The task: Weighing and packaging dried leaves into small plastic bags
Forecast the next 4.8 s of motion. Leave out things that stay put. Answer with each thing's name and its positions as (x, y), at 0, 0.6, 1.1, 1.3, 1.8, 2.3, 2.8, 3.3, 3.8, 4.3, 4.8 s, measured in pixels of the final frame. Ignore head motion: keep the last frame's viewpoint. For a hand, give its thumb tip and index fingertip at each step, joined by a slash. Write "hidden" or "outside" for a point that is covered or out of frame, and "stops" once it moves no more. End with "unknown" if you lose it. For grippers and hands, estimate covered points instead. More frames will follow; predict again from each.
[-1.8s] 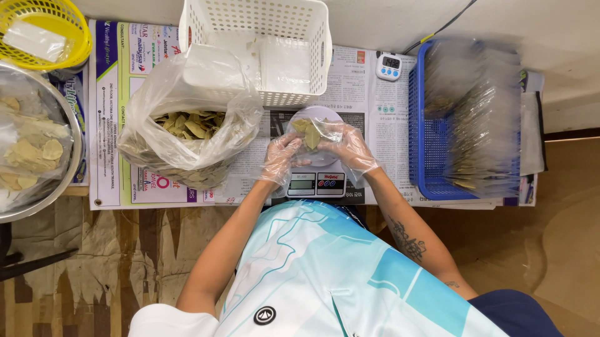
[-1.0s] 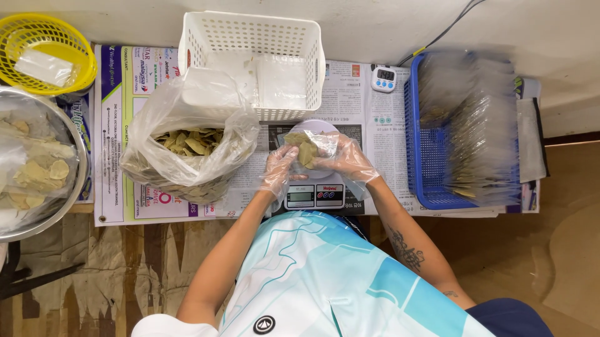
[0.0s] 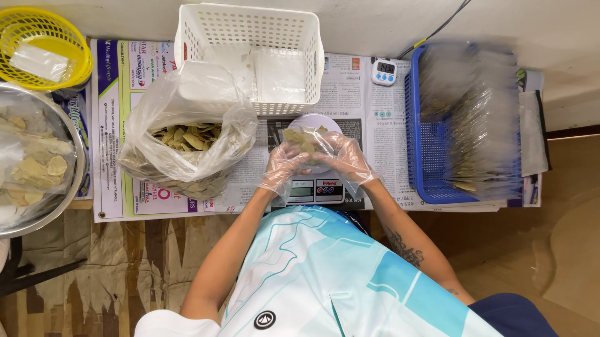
small clear plastic bag of dried leaves: (303, 146) (304, 149) (308, 152) (309, 150) (308, 148) (311, 152) (313, 151) (291, 150) (278, 154) (292, 147) (293, 146)
small pile of dried bay leaves: (320, 133) (320, 133) (320, 133) (320, 133) (320, 133) (320, 133) (320, 133) (320, 133) (318, 143) (326, 147) (331, 149)
left hand: (312, 154)/(304, 139) (320, 164)/(312, 145) (324, 167)/(314, 141) (325, 164)/(317, 142) (316, 162)/(308, 144) (316, 154)/(307, 145) (314, 160)/(308, 142) (292, 151)/(283, 147) (279, 154)/(270, 156) (293, 147)/(285, 147) (288, 146)/(280, 144)
right hand: (303, 159)/(311, 135) (311, 161)/(308, 138) (321, 164)/(316, 139) (321, 161)/(321, 145) (322, 151)/(321, 145) (324, 140)/(329, 140) (321, 152)/(321, 137) (331, 143)/(329, 139) (319, 136)/(324, 122) (329, 134)/(333, 128) (332, 136)/(336, 130)

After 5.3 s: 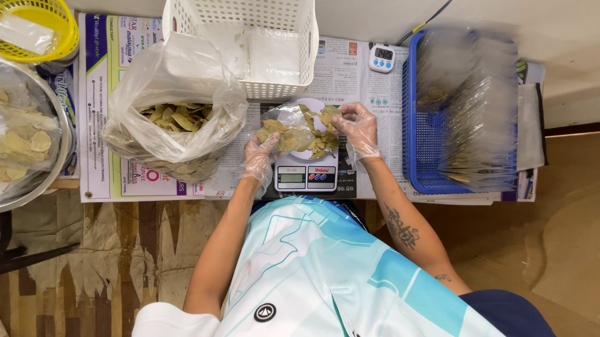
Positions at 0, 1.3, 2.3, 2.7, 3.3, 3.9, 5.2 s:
small clear plastic bag of dried leaves: (284, 133) (296, 136) (266, 140) (259, 143) (260, 143) (263, 143) (286, 139)
small pile of dried bay leaves: (321, 138) (321, 138) (305, 135) (298, 129) (299, 126) (304, 124) (300, 118)
single dried bay leaf: (329, 116) (306, 130) hidden hidden hidden hidden hidden
left hand: (281, 132)/(274, 131) (301, 138)/(293, 130) (268, 143)/(258, 138) (262, 146)/(249, 142) (262, 146)/(251, 141) (266, 145)/(255, 138) (286, 148)/(275, 132)
right hand: (331, 117)/(340, 111) (310, 124)/(317, 120) (298, 160)/(320, 119) (280, 153)/(286, 117) (294, 122)/(296, 116) (300, 131)/(302, 119) (326, 131)/(320, 129)

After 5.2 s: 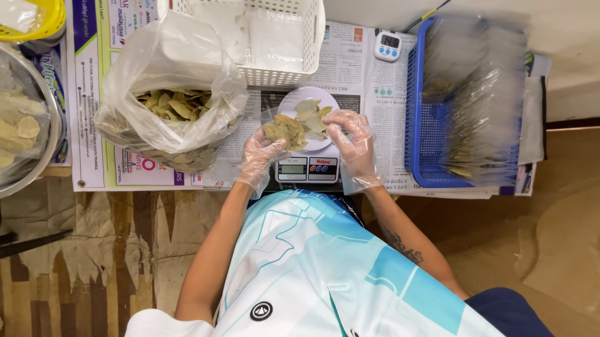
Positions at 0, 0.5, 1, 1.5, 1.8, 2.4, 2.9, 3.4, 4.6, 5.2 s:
small clear plastic bag of dried leaves: (288, 130) (294, 130) (301, 132) (303, 141) (311, 127) (304, 129) (304, 130) (302, 130) (308, 122) (341, 132)
left hand: (288, 140)/(276, 122) (296, 142)/(286, 120) (302, 135)/(300, 127) (304, 135)/(309, 125) (308, 146)/(303, 130) (313, 140)/(310, 135) (313, 142)/(309, 137) (303, 127)/(302, 129) (301, 133)/(296, 129) (333, 132)/(329, 123)
right hand: (331, 124)/(325, 122) (316, 124)/(312, 125) (314, 134)/(309, 120) (310, 146)/(306, 138) (312, 126)/(325, 109) (305, 130)/(310, 117) (311, 122)/(320, 115) (302, 139)/(305, 116) (316, 123)/(336, 96) (345, 132)/(356, 112)

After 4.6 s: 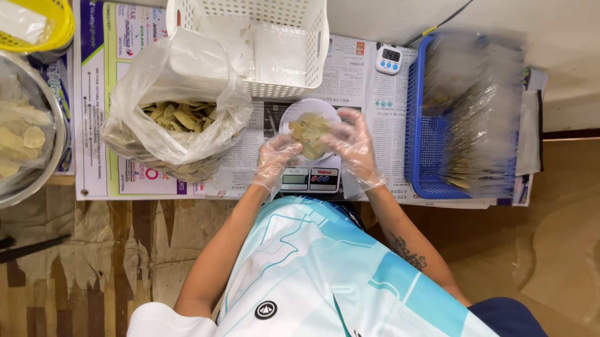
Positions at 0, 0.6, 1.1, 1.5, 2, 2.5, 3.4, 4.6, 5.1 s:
small clear plastic bag of dried leaves: (310, 134) (343, 144) (430, 129) (452, 109) (435, 106) (445, 97) (438, 99) stops
left hand: (303, 145)/(298, 140) (335, 144)/(330, 135) (421, 127)/(418, 120) (452, 91)/(452, 90) (418, 98)/(417, 100) (442, 99)/(465, 54) (434, 122)/(445, 98) (250, 76)/(243, 76) (246, 56)/(243, 52)
right hand: (319, 136)/(338, 110) (347, 146)/(358, 126) (448, 131)/(447, 126) (473, 110)/(472, 106) (423, 124)/(432, 119) (419, 107)/(421, 107) (433, 132)/(436, 127) (265, 80)/(266, 44) (280, 75)/(287, 45)

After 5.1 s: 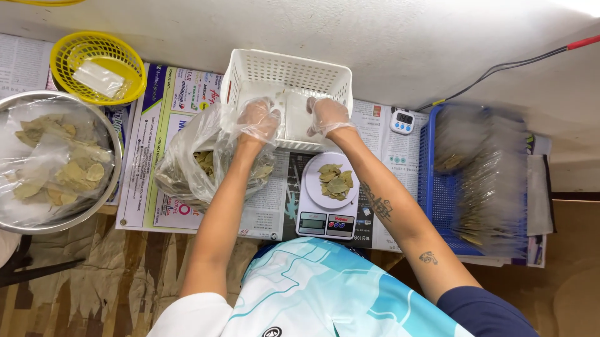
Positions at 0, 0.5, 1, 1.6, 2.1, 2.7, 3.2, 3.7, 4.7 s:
empty small clear plastic bag: (300, 114) (301, 100) (295, 105) (237, 63) (304, 130) (334, 175) (325, 192) stops
left hand: (279, 114)/(276, 110) (266, 87)/(266, 89) (286, 100)/(287, 92) (209, 85)/(205, 79) (295, 123)/(285, 113) (322, 170)/(320, 173) (330, 201)/(311, 198) (333, 201)/(319, 200) (316, 186)/(314, 169)
right hand: (307, 131)/(315, 107) (314, 94)/(318, 92) (308, 122)/(308, 123) (276, 101)/(275, 101) (312, 136)/(314, 131) (344, 179)/(362, 156) (333, 208)/(329, 192) (314, 202)/(326, 201) (362, 182)/(323, 185)

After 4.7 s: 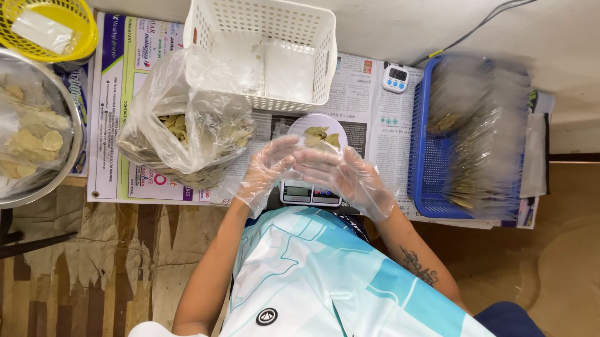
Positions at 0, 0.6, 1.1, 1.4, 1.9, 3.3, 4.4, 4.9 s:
empty small clear plastic bag: (305, 159) (301, 160) (299, 166) (308, 173) (280, 162) stops
left hand: (299, 152)/(297, 134) (284, 150)/(286, 146) (310, 187)/(299, 138) (311, 187)/(320, 156) (295, 180)/(282, 149) (286, 186)/(275, 149) stops
right hand: (346, 146)/(305, 151) (360, 139)/(300, 151) (357, 137)/(295, 147) (349, 135)/(307, 148) (321, 161)/(319, 158) (312, 162)/(317, 134) (304, 157)/(305, 138) (321, 155)/(312, 134)

